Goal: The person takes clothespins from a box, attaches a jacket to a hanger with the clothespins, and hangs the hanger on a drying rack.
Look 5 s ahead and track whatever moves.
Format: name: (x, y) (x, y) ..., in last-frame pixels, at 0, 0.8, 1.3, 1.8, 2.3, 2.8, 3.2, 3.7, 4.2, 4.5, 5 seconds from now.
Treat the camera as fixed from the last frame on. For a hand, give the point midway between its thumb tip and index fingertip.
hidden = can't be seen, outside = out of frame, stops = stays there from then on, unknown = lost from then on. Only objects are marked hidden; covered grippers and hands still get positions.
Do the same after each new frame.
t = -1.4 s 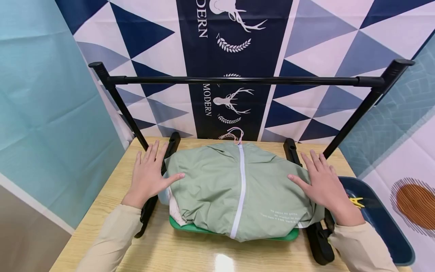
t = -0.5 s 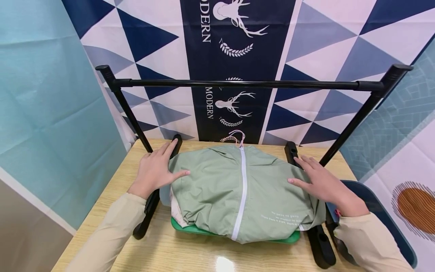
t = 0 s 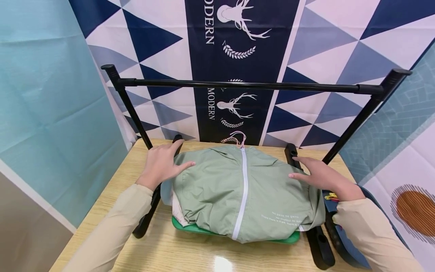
pink hanger: (243, 146) (243, 146) (243, 146) (243, 146) (243, 146) (242, 147) (242, 147) (243, 145) (244, 140) (246, 138) (249, 138)
left hand: (196, 153) (207, 155) (208, 157) (207, 154) (207, 151) (201, 152) stops

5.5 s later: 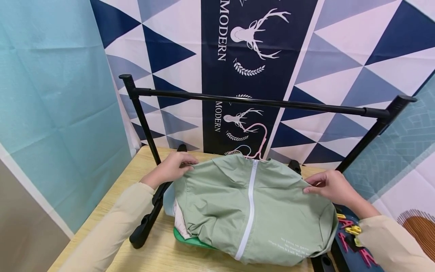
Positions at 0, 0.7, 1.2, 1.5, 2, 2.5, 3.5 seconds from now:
left hand: (203, 165) (197, 169) stops
right hand: (310, 188) (311, 193) (313, 194) (317, 196) (321, 196) (327, 199) (349, 209)

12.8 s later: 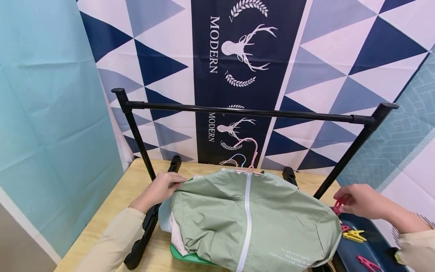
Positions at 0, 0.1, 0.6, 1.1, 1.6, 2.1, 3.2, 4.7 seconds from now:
red clothespin: (338, 206) (337, 205) (332, 196) (312, 182) (302, 177) (289, 172) (259, 160) (216, 163)
right hand: (345, 206) (344, 204) (338, 195) (318, 181) (308, 176) (296, 171) (265, 158) (221, 164)

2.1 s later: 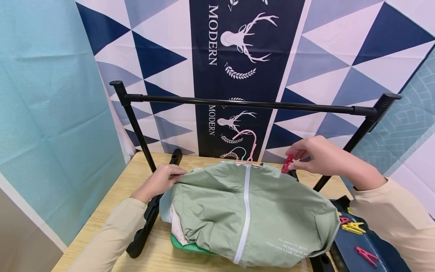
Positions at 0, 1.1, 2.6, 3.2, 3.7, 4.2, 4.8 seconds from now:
red clothespin: (287, 164) (256, 152) (214, 155) (207, 156) (209, 159) (208, 162) (208, 165)
right hand: (295, 164) (264, 151) (220, 156) (212, 154) (215, 155) (216, 156) (214, 159)

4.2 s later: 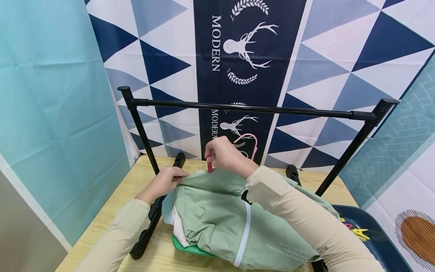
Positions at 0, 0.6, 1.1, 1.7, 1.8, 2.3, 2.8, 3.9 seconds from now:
right hand: (217, 158) (215, 161) (213, 164) (214, 164) (215, 164) (221, 161) (231, 169) (282, 166)

